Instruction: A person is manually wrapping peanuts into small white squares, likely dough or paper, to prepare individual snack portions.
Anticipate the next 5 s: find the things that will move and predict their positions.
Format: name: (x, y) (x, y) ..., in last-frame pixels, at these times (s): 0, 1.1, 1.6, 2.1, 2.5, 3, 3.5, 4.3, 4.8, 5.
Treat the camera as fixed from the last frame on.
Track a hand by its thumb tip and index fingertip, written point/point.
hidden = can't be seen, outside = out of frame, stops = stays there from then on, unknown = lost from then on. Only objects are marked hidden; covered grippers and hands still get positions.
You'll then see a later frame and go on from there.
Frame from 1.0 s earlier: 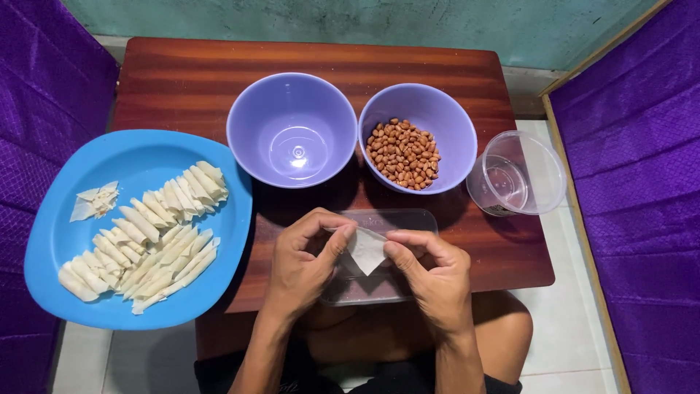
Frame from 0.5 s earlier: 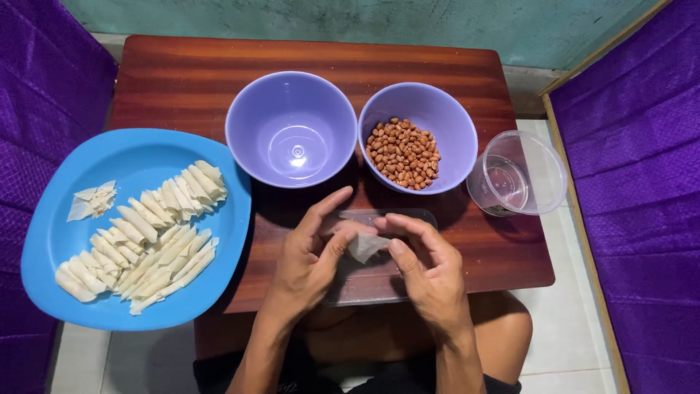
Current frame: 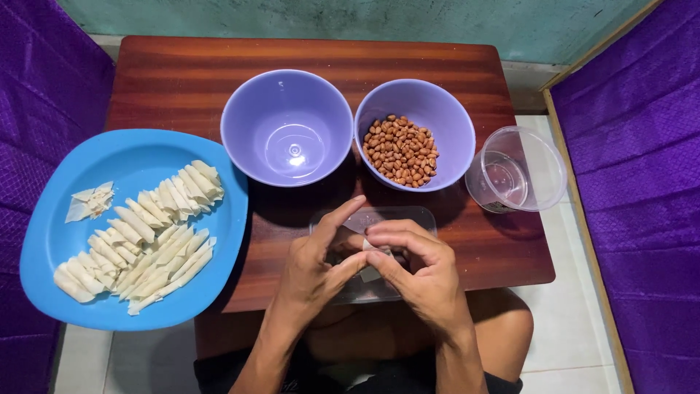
left hand: (372, 261)/(362, 198) (372, 257)/(363, 203) (367, 250)/(360, 202) (368, 253)/(370, 225) (365, 248)/(371, 232) (362, 244)/(368, 230) (362, 245)/(370, 229) (366, 242)/(370, 239) (354, 240)/(361, 239) (357, 241)/(362, 235)
right hand: (371, 260)/(368, 244) (382, 248)/(379, 250) (384, 246)/(382, 235) (387, 244)/(382, 238) (398, 237)/(390, 227) (405, 235)/(395, 229) (404, 236)/(398, 230) (369, 247)/(367, 238) (362, 245)/(357, 239) (367, 243)/(362, 235)

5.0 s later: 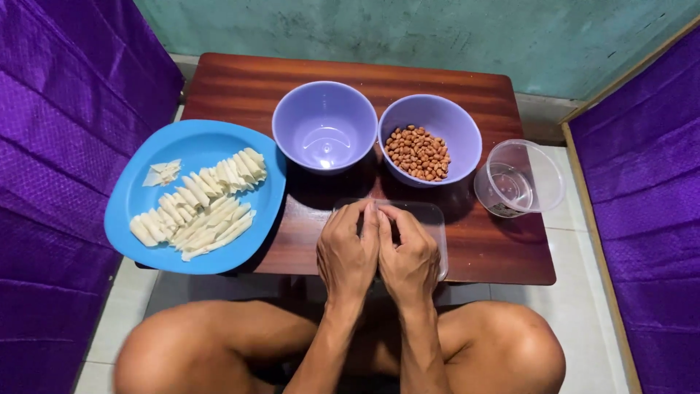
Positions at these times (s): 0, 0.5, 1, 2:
left hand: (371, 209)/(376, 207) (368, 211)/(374, 205) (372, 211)/(373, 200) (375, 228)/(385, 212)
right hand: (379, 214)/(375, 208) (383, 221)/(379, 214) (380, 227)/(380, 211) (386, 216)/(387, 190)

